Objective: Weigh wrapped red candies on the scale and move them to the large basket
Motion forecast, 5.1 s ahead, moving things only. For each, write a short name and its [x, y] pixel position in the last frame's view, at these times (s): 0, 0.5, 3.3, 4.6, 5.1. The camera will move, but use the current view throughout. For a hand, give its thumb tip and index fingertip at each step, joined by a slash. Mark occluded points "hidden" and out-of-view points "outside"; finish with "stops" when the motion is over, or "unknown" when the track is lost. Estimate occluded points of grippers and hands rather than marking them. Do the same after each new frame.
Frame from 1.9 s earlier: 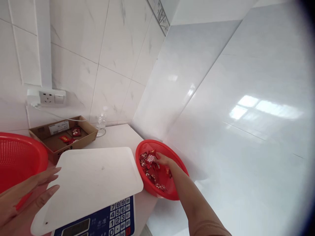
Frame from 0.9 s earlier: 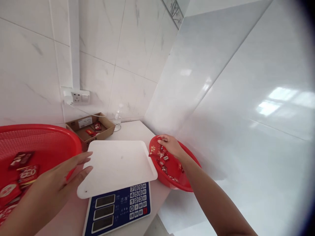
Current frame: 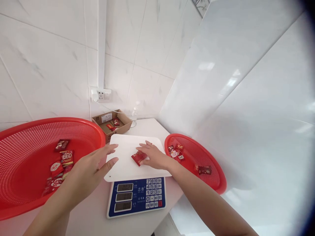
large red and gold candy packet: [139, 157] [141, 153] [135, 165] stops
left hand: [116, 156]/[116, 147] [116, 157]/[117, 148] [115, 156]/[117, 149] [118, 163]/[119, 149] [119, 163]/[119, 150]
right hand: [141, 162]/[136, 149] [140, 155]/[138, 149] [188, 155]/[185, 150] [158, 154]/[149, 147] [161, 152]/[156, 146]

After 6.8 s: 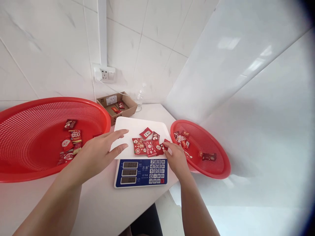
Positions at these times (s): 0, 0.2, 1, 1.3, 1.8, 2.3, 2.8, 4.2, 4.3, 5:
small shiny red candy: hidden hidden [178, 144] [194, 148] hidden hidden hidden hidden hidden hidden
right hand: [166, 150]/[161, 144] [170, 148]/[166, 143] [179, 145]/[184, 137] [197, 150]/[199, 143] [198, 151]/[213, 145] [183, 152]/[182, 151] stops

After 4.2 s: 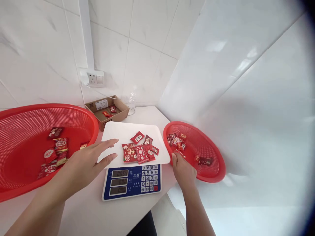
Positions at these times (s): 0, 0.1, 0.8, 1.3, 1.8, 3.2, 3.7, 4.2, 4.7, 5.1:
large red plastic basket: [42, 147] [42, 147] [42, 147] [42, 147] [15, 152] hidden hidden hidden hidden hidden
large red plastic basket: hidden hidden hidden hidden hidden outside outside outside [11, 159] [11, 159]
large red and gold candy packet: [129, 153] [129, 153] [129, 153] [129, 153] [129, 153] [129, 153] [129, 153] [129, 153] [129, 153] [140, 153]
left hand: [115, 153]/[116, 140] [114, 152]/[116, 140] [114, 153]/[116, 140] [112, 152]/[114, 139] [65, 145]/[76, 148] unknown
right hand: [174, 154]/[173, 156] [174, 154]/[173, 156] [174, 154]/[174, 155] [174, 155]/[174, 156] [174, 155]/[173, 155] [174, 156]/[172, 156] [174, 160]/[171, 156] [174, 161]/[171, 155] [173, 157]/[172, 156] [174, 156]/[172, 156]

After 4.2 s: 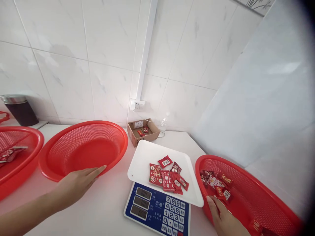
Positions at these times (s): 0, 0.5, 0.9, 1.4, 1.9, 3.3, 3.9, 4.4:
large red plastic basket: [85, 149] [99, 148] stops
large red and gold candy packet: [156, 174] [156, 174] [166, 178] hidden hidden [94, 143] stops
red candy packet with white dots: [168, 181] [168, 181] [164, 174] [161, 168] [161, 166] [109, 152] stops
dark red wrapped candy: [176, 168] [176, 168] [176, 168] [176, 168] [176, 168] [176, 170] [140, 156] [116, 146]
red candy packet with oval emblem: [177, 186] [177, 186] [177, 186] [177, 186] [177, 186] [177, 186] [177, 186] [191, 190]
left hand: [93, 177]/[105, 168] [116, 173]/[119, 160] [177, 192]/[179, 168] [168, 171]/[166, 152] [166, 173]/[168, 161] [180, 178]/[181, 171] [128, 141]/[131, 141] [181, 190]/[200, 195]
right hand: [211, 207]/[206, 198] [209, 200]/[207, 199] [210, 198]/[206, 198] stops

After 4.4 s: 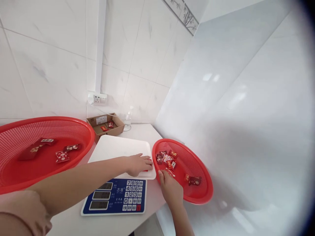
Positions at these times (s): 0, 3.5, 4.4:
red candy packet with oval emblem: [146, 170] [28, 170] [28, 170]
orange-red wrapped candy: hidden [146, 154] [119, 162]
small red wrapped candy: hidden [134, 143] [110, 151]
white and red patterned candy: hidden [142, 141] [136, 152]
right hand: [160, 171]/[159, 176] [135, 143]/[137, 139] [136, 146]/[134, 139]

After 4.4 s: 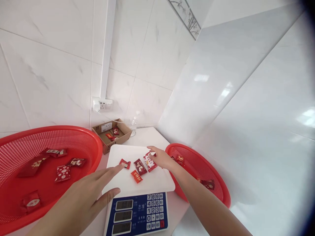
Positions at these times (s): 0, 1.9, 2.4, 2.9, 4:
dark red candy with white emblem: hidden hidden [159, 170] [156, 178] [156, 178]

